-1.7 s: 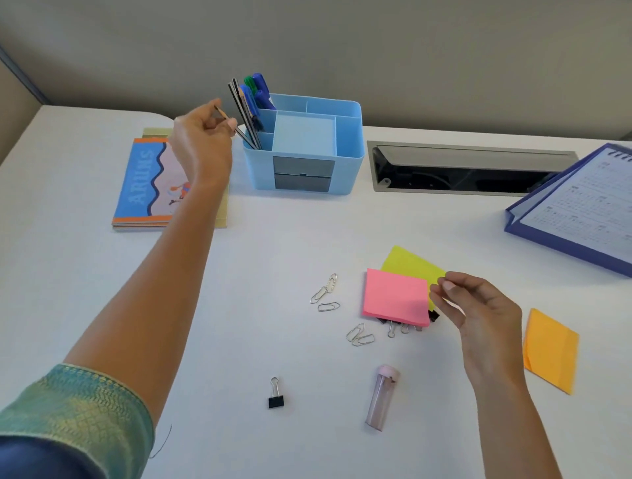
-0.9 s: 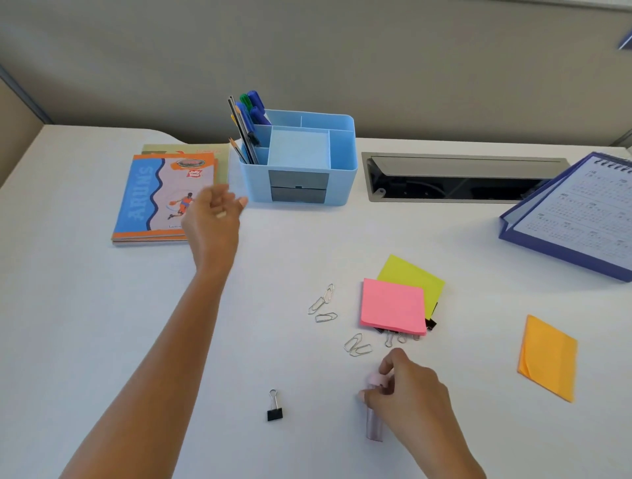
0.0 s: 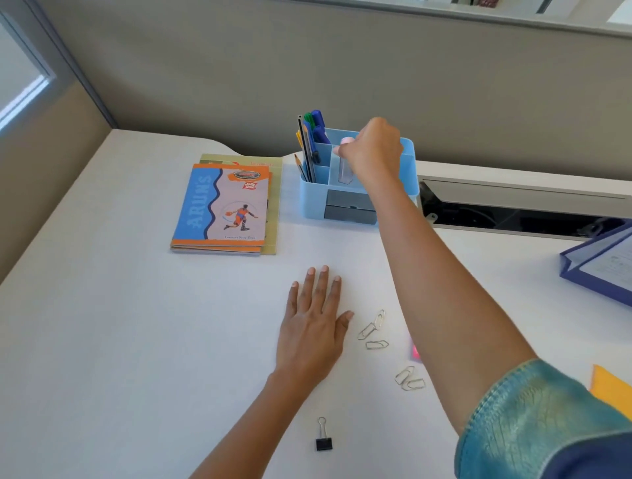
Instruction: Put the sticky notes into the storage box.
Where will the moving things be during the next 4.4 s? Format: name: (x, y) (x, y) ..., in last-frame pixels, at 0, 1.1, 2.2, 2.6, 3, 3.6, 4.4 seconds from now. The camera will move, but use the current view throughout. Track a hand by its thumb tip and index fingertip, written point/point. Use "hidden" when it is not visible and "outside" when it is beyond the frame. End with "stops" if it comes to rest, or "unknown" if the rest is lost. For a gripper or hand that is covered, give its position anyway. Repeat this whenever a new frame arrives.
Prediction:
pink sticky note pad: (416, 353) (450, 343) (402, 160) (410, 192) (407, 188) (403, 182) (403, 182)
yellow-green sticky note pad: (476, 315) (476, 315) (473, 326) (472, 326) (461, 325) (465, 313) (406, 155)
left hand: (345, 309)/(333, 274) (408, 301)/(399, 272) (394, 123)/(388, 116) (420, 158)/(406, 161) (439, 165)/(436, 159) (453, 299)/(437, 279) (384, 147)/(388, 147)
right hand: (344, 142)/(360, 147) (441, 348)/(453, 315) (496, 315)/(497, 312) (498, 319)/(498, 316) (470, 320)/(490, 306) (475, 311)/(486, 311) (515, 321)/(516, 315)

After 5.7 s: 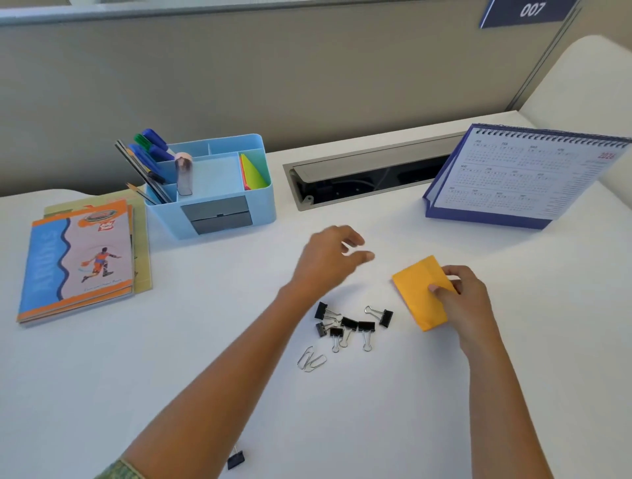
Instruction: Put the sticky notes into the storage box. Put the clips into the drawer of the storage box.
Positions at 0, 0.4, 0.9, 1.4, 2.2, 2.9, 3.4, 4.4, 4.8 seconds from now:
orange sticky note pad: (426, 292) (345, 244) (224, 136) (251, 176) (250, 170) stops
translucent grey drawer: (215, 208) (215, 208) hidden hidden (195, 209) (208, 211) (211, 220) (226, 220) (226, 220)
left hand: (373, 253)/(362, 243) (329, 230)/(326, 229) (196, 143)/(193, 145) (247, 152)/(236, 167) (153, 197)/(156, 200) (160, 202)/(168, 205) (158, 199)/(160, 202) (158, 198)/(164, 201) (201, 270)/(189, 254)
right hand: (430, 286)/(437, 271) (353, 239)/(354, 227) (353, 258)/(351, 252) (337, 255)/(334, 251) (216, 224)/(216, 221) (219, 218)/(226, 214) (220, 214)/(224, 223) (242, 252)/(252, 244) (325, 310)/(325, 297)

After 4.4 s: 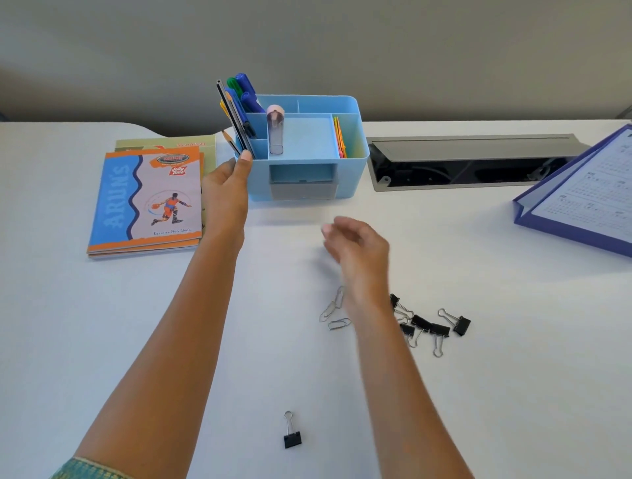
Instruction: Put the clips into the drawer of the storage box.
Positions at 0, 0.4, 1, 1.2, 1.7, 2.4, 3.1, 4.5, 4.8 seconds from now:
black binder clip: (394, 301) (392, 303) (338, 256) (306, 206) (305, 164) hidden hidden hidden hidden
small black binder clip: (390, 324) (390, 324) (390, 324) (390, 324) (382, 311) (353, 229) (317, 159) hidden hidden
black binder clip: (407, 330) (407, 330) (407, 330) (407, 330) (407, 330) (407, 330) (407, 330) (392, 290) (364, 265)
left hand: (244, 151)/(244, 155) (272, 236)/(260, 217) (334, 252)/(340, 241) (303, 208)/(306, 196) (302, 161)/(304, 151) (298, 171)/(301, 160) (311, 159)/(309, 150) (326, 214)/(328, 204) (356, 257)/(360, 247)
right hand: (326, 226)/(334, 219) (398, 305)/(397, 290) (338, 257)/(335, 247) (369, 267)/(366, 256) (392, 310)/(386, 308) (360, 234)/(357, 231) (324, 169)/(323, 163) (386, 291)/(383, 288) (367, 272)/(365, 265)

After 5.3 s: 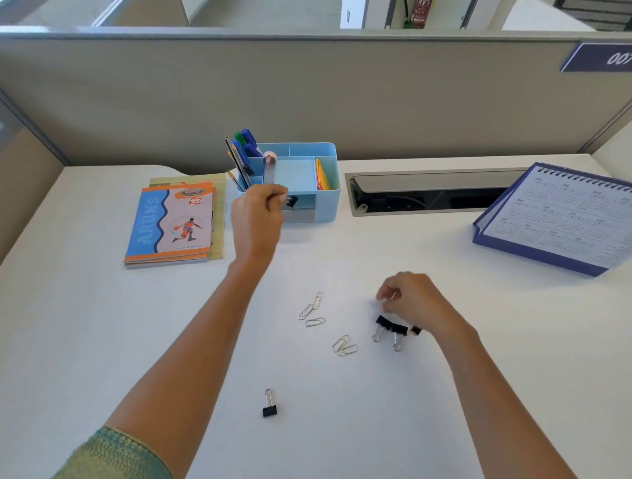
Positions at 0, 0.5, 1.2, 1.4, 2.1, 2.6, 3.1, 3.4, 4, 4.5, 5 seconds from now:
black binder clip: (384, 323) (367, 305) (337, 258) (331, 240) (293, 205) hidden hidden hidden hidden hidden hidden
black binder clip: (399, 330) (399, 330) (399, 330) (399, 330) (399, 330) (399, 330) (399, 330) (379, 319) (334, 262) (301, 253) (281, 200)
black binder clip: (417, 329) (417, 329) (417, 329) (416, 326) (412, 314) (344, 255) (291, 196) (289, 204) hidden hidden hidden
left hand: (274, 193)/(282, 188) (277, 195)/(280, 191) (333, 260)/(331, 256) (321, 234)/(326, 236) (285, 192)/(285, 190) (333, 240)/(332, 236) (279, 181)/(282, 180) (277, 186)/(278, 187) (293, 207)/(294, 204) (302, 250)/(302, 246) (276, 187)/(281, 180)
right hand: (387, 306)/(380, 301) (371, 307)/(363, 303) (338, 263)/(341, 255) (347, 255)/(350, 250) (419, 322)/(409, 311) (343, 257)/(347, 249) (388, 319)/(402, 318) (382, 318)/(388, 316) (340, 262)/(339, 257) (306, 270)/(309, 257) (284, 377)/(265, 377)

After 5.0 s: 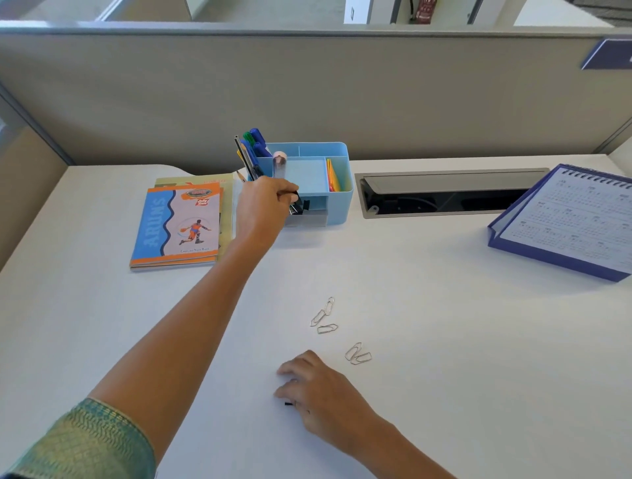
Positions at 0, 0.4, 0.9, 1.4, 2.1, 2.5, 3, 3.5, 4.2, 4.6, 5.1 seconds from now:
translucent grey drawer: (305, 216) (305, 216) (305, 216) (305, 216) (304, 214) (302, 206) stops
translucent grey drawer: hidden hidden hidden hidden hidden (302, 215) (302, 215) (302, 215) (300, 216) (301, 228) (299, 229)
black binder clip: (288, 403) (302, 345) (317, 283) (312, 224) hidden hidden hidden hidden hidden hidden hidden
left hand: (288, 188)/(292, 181) (299, 197)/(297, 192) (297, 220)/(296, 212) (306, 220)/(306, 216) (292, 207)/(283, 192) (281, 212)/(276, 195) (273, 202)/(270, 196) (269, 206)/(269, 199) (269, 215)/(269, 200) (271, 223)/(270, 203) (269, 229)/(274, 213)
right hand: (297, 386)/(277, 386) (303, 400)/(288, 399) (316, 280)/(309, 276) (315, 224)/(317, 216) (315, 223)/(319, 192) (326, 213)/(322, 186) (323, 203)/(328, 186) (301, 228)/(311, 224) (292, 212)/(301, 221) (297, 236)/(307, 238) (305, 214)/(315, 236)

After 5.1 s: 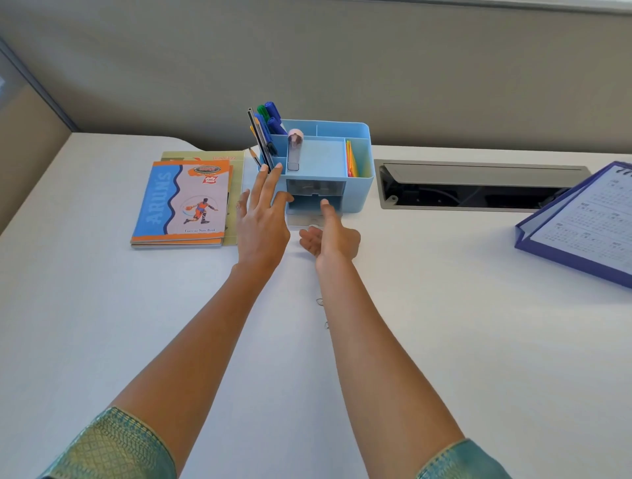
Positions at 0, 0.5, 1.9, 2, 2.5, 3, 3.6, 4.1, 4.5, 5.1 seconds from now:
silver paper clip: hidden hidden (337, 285) (337, 284) (299, 214) (295, 206) hidden hidden hidden hidden
silver paper clip: (320, 302) (320, 302) (320, 302) (320, 302) (320, 302) (324, 303) (327, 304) (325, 247) (302, 204) hidden
silver paper clip: (335, 324) (335, 324) (335, 324) (335, 324) (335, 324) (335, 324) (335, 324) (335, 324) (334, 326) (330, 249)
left hand: (280, 213)/(287, 197) (282, 216)/(289, 200) (332, 279)/(333, 269) (333, 279)/(335, 271) (295, 213)/(297, 212) (289, 205)/(286, 199) (308, 267)/(312, 266) (313, 241)/(319, 243) (290, 197)/(292, 193) (325, 247)/(325, 244)
right hand: (320, 200)/(328, 224) (324, 216)/(340, 216) (354, 289)/(342, 282) (352, 288)/(342, 284) (331, 266)/(326, 265) (329, 296)/(321, 297) (342, 297)/(331, 296) (338, 262)/(346, 256) (335, 318)/(331, 319) (339, 252)/(333, 246)

